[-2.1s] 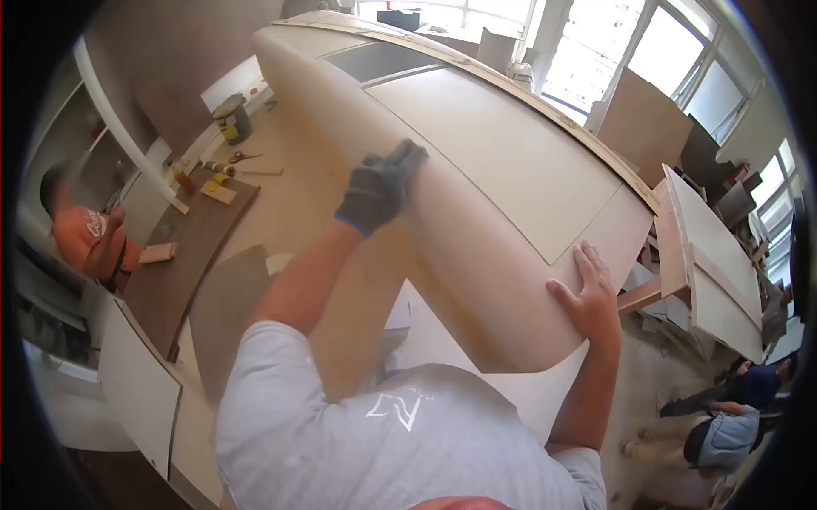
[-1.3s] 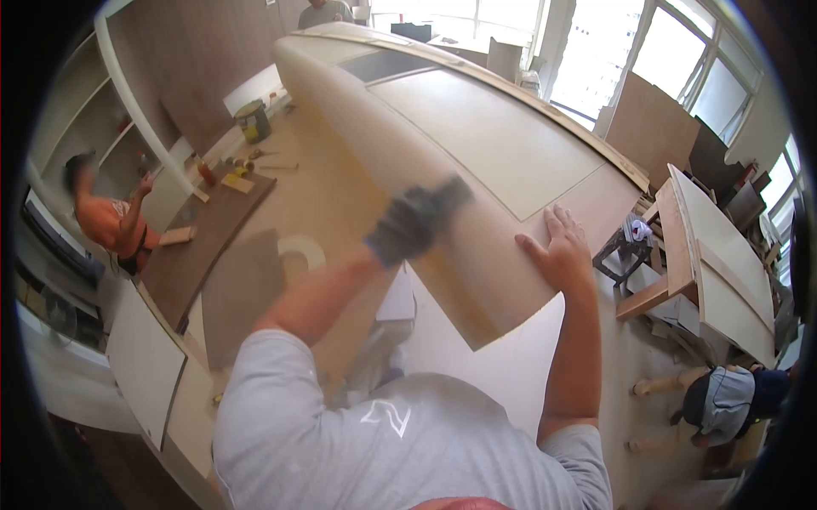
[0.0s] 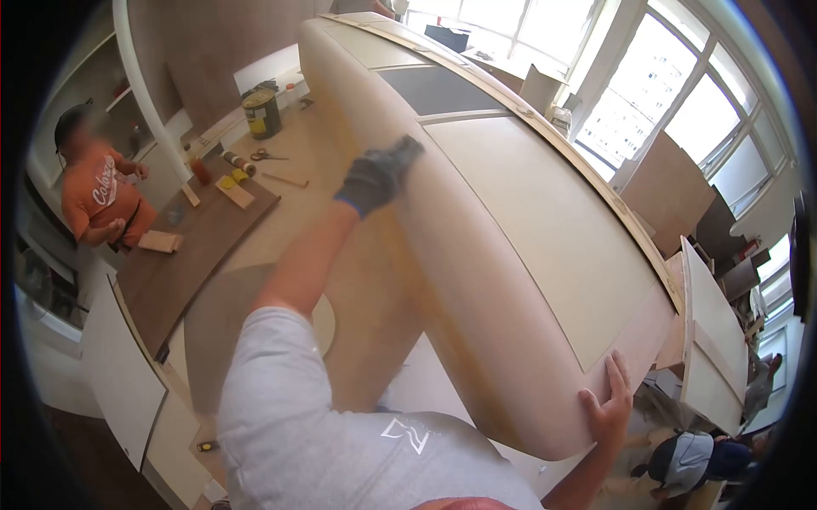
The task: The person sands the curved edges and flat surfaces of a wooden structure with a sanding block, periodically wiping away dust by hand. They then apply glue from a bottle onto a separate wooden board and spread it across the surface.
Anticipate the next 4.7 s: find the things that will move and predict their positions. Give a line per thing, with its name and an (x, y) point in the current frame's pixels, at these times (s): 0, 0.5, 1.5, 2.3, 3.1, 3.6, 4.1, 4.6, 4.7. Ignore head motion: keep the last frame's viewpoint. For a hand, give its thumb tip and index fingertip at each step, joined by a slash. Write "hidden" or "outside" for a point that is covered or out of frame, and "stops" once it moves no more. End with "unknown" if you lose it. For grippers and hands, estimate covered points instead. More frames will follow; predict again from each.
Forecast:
small dark sanding block: (406, 150) (386, 115) (399, 115) (392, 127) (367, 321) (378, 338) (430, 348) (582, 432) (592, 426)
left hand: (398, 171)/(418, 148) (379, 126)/(398, 109) (383, 122)/(403, 115) (386, 144)/(398, 120) (367, 341)/(373, 311) (377, 354)/(383, 326) (437, 345)/(430, 317) (570, 443)/(591, 425) (590, 437)/(600, 419)
right hand: (584, 396)/(610, 360) (582, 391)/(613, 361) (584, 387)/(615, 361) (571, 386)/(610, 347) (388, 181)/(405, 133) (416, 202)/(429, 160) (488, 354)/(526, 307) (550, 447)/(604, 409) (561, 455)/(618, 422)

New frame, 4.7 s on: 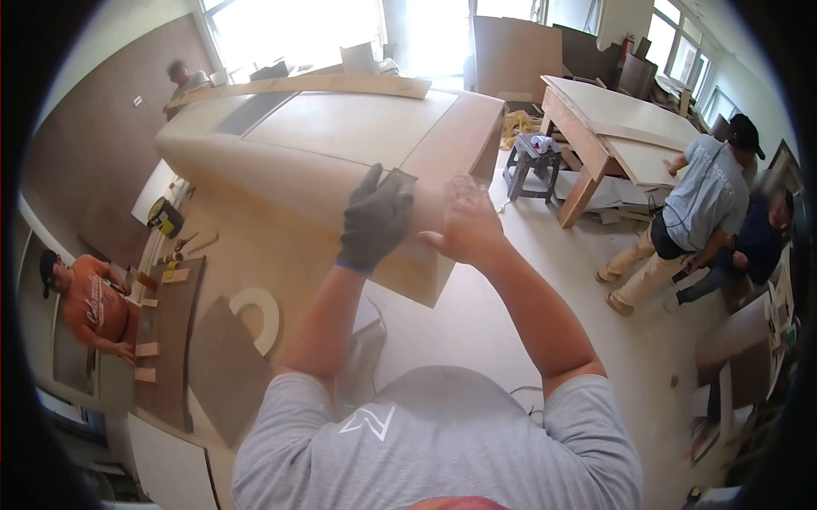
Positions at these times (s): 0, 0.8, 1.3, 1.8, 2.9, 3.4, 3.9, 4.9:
small dark sanding block: (400, 185) (419, 184) (424, 185) (427, 191) (439, 191) (449, 183) stops
left hand: (405, 192)/(406, 178) (369, 138)/(369, 130) (371, 141)/(372, 132) stops
right hand: (425, 235)/(452, 177) (374, 208)/(410, 168) (374, 216)/(422, 169) (376, 234)/(418, 179) (376, 234)/(426, 186) (384, 208)/(435, 166) unknown

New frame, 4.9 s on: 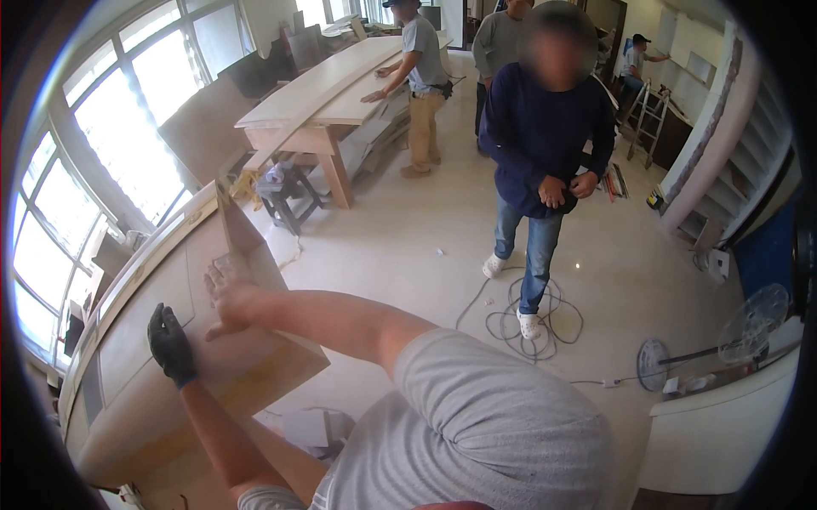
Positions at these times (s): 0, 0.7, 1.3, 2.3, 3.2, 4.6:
small dark sanding block: (226, 277) (217, 283) (210, 300) (201, 293) (203, 259) (220, 321)
left hand: (164, 312)/(159, 305) (178, 308)/(175, 295) (175, 311)/(173, 299) (176, 302)/(170, 300) (152, 323)/(151, 315) (150, 328)/(149, 327)
right hand: (209, 339)/(208, 276) (215, 354)/(207, 296) (207, 356)/(196, 303) (192, 298)/(188, 275) (198, 300)/(190, 262) (239, 351)/(209, 334)

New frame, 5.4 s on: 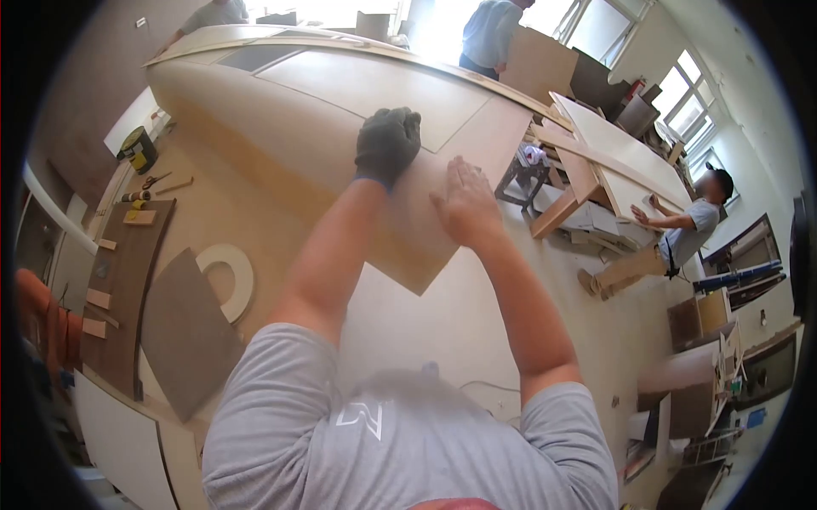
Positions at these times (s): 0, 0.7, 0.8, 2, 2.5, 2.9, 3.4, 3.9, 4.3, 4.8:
small dark sanding block: (467, 181) (458, 168) (458, 165) (519, 127) (519, 123) (498, 126) (493, 114) (494, 112) (495, 112) (469, 138)
left hand: (414, 116)/(407, 126) (413, 120)/(406, 130) (413, 117)/(406, 125) (407, 109)/(389, 111) stops
right hand: (432, 193)/(454, 162) (429, 176)/(451, 152) (423, 178)/(447, 151) (498, 120)/(509, 113) (501, 117)/(512, 110) (479, 127)/(485, 112) (477, 114)/(483, 106) (481, 108)/(490, 98) (479, 108)/(485, 99) (453, 148)/(455, 124)

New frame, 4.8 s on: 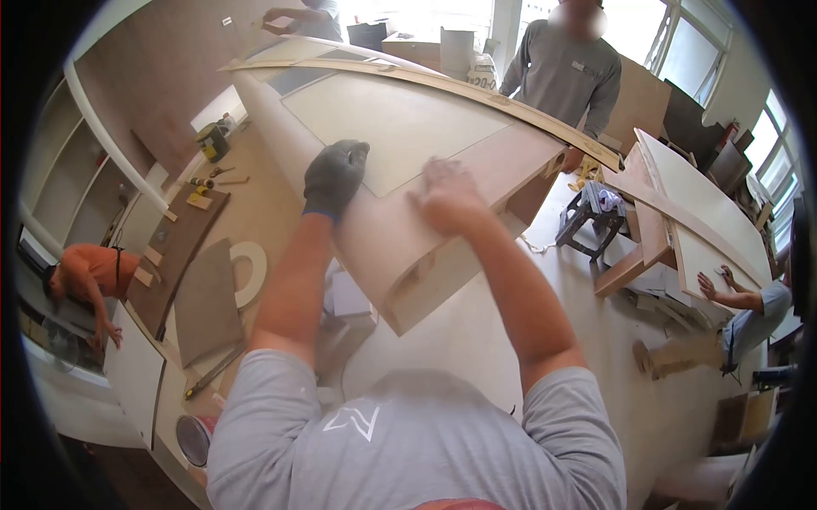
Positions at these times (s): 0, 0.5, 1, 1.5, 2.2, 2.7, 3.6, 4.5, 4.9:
small dark sanding block: (442, 178) (407, 216) (404, 223) (396, 242) (420, 254) (461, 225) (547, 153) (522, 173) (504, 184)
right hand: (411, 191)/(432, 161) (372, 239)/(393, 198) (365, 246)/(395, 203) (351, 263)/(384, 222) (372, 264)/(419, 232) (412, 227)/(455, 210) (517, 141)/(545, 142) (490, 169)/(517, 156) (470, 188)/(497, 166)

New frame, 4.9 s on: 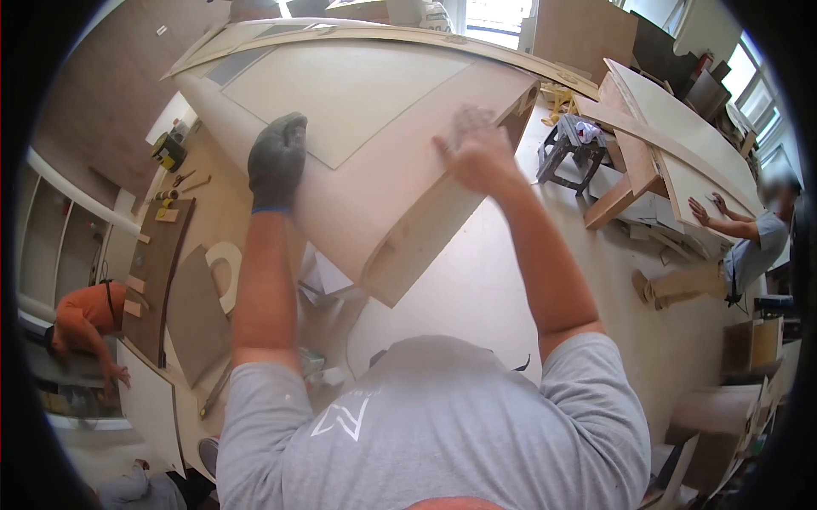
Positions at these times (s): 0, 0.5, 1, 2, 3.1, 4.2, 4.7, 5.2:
small dark sanding block: (472, 126) (419, 184) (361, 273) (508, 122) (514, 262) (431, 385) (424, 390) (333, 238)
left hand: (298, 122)/(296, 118) (303, 123)/(302, 118) (305, 124)/(306, 128) (308, 128)/(307, 123) (285, 136)/(290, 123) (405, 385)/(412, 362) (425, 407)/(433, 380) (345, 250)/(332, 218)
right hand: (434, 137)/(461, 108) (374, 210)/(408, 165) (333, 274)/(381, 242) (488, 127)/(502, 111) (517, 263)/(511, 261) (441, 392)/(445, 382) (459, 387)/(458, 382) (371, 135)/(406, 131)

